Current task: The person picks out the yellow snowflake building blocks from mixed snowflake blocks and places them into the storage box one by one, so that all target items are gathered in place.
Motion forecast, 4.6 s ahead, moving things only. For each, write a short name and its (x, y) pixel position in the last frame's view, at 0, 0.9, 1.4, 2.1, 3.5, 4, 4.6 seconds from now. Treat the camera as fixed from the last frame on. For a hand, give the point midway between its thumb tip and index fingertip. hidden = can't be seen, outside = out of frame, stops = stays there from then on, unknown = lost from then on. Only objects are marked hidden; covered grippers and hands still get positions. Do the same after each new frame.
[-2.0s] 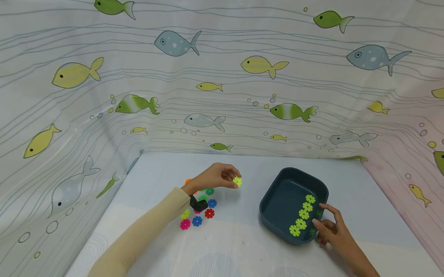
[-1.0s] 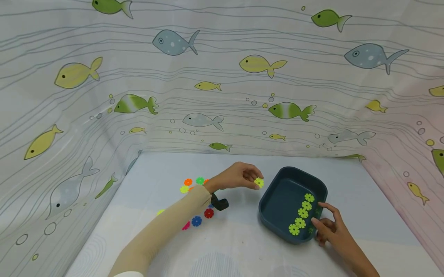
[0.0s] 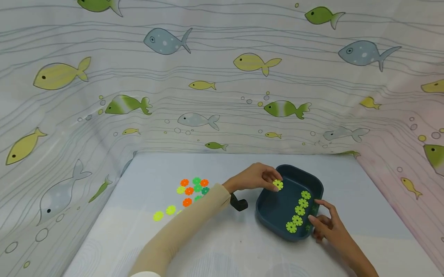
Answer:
yellow snowflake block: (278, 185) (294, 186) (298, 185) (298, 185) (298, 190) stops
left hand: (276, 186) (294, 188) (298, 186) (297, 187) (297, 189) (293, 184) (277, 187)

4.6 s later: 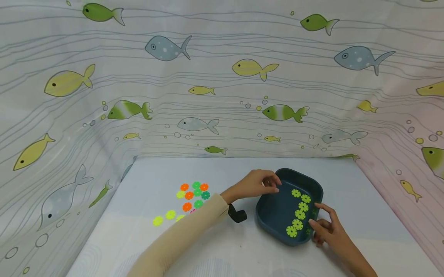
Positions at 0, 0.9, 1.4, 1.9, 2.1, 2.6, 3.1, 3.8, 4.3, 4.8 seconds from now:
left hand: (276, 189) (232, 192) (205, 196) (188, 201) (182, 204) (170, 212) (167, 216) (166, 216) (167, 214) (170, 208)

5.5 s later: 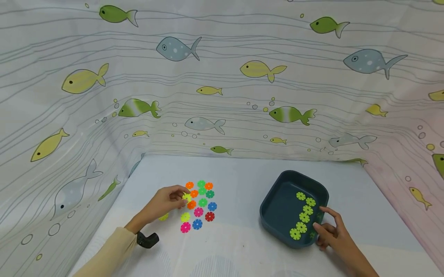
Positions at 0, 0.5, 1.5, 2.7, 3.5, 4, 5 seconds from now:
yellow snowflake block: (187, 198) (192, 194) (205, 191) (221, 191) (235, 189) (244, 191) (267, 191)
left hand: (184, 199) (190, 196) (202, 192) (218, 193) (232, 192) (242, 194) (265, 194)

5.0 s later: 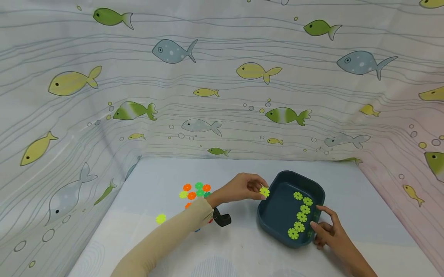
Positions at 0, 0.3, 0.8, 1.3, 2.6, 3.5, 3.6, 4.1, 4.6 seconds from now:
yellow snowflake block: (264, 192) (270, 192) (277, 191) (286, 190) (297, 196) (297, 201) stops
left hand: (262, 194) (268, 194) (276, 193) (285, 192) (297, 198) (295, 204) (296, 205) (295, 205) (298, 202)

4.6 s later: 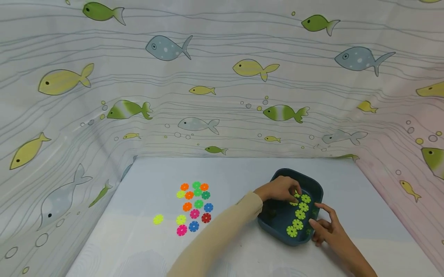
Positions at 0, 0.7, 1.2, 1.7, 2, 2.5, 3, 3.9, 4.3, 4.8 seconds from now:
left hand: (296, 200) (289, 198) (280, 200) (264, 198) (255, 202) (238, 206) (216, 206) (176, 209) (161, 214) (156, 219)

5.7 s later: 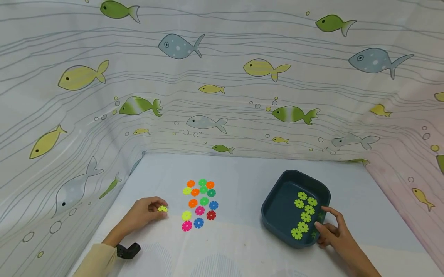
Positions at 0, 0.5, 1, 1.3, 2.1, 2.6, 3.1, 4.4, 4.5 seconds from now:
yellow snowflake block: (162, 209) (168, 201) (176, 196) (181, 194) (191, 191) (198, 189) (206, 188) (223, 187) (225, 187)
left hand: (162, 211) (165, 204) (173, 198) (178, 196) (188, 193) (196, 191) (202, 191) (220, 189) (222, 189)

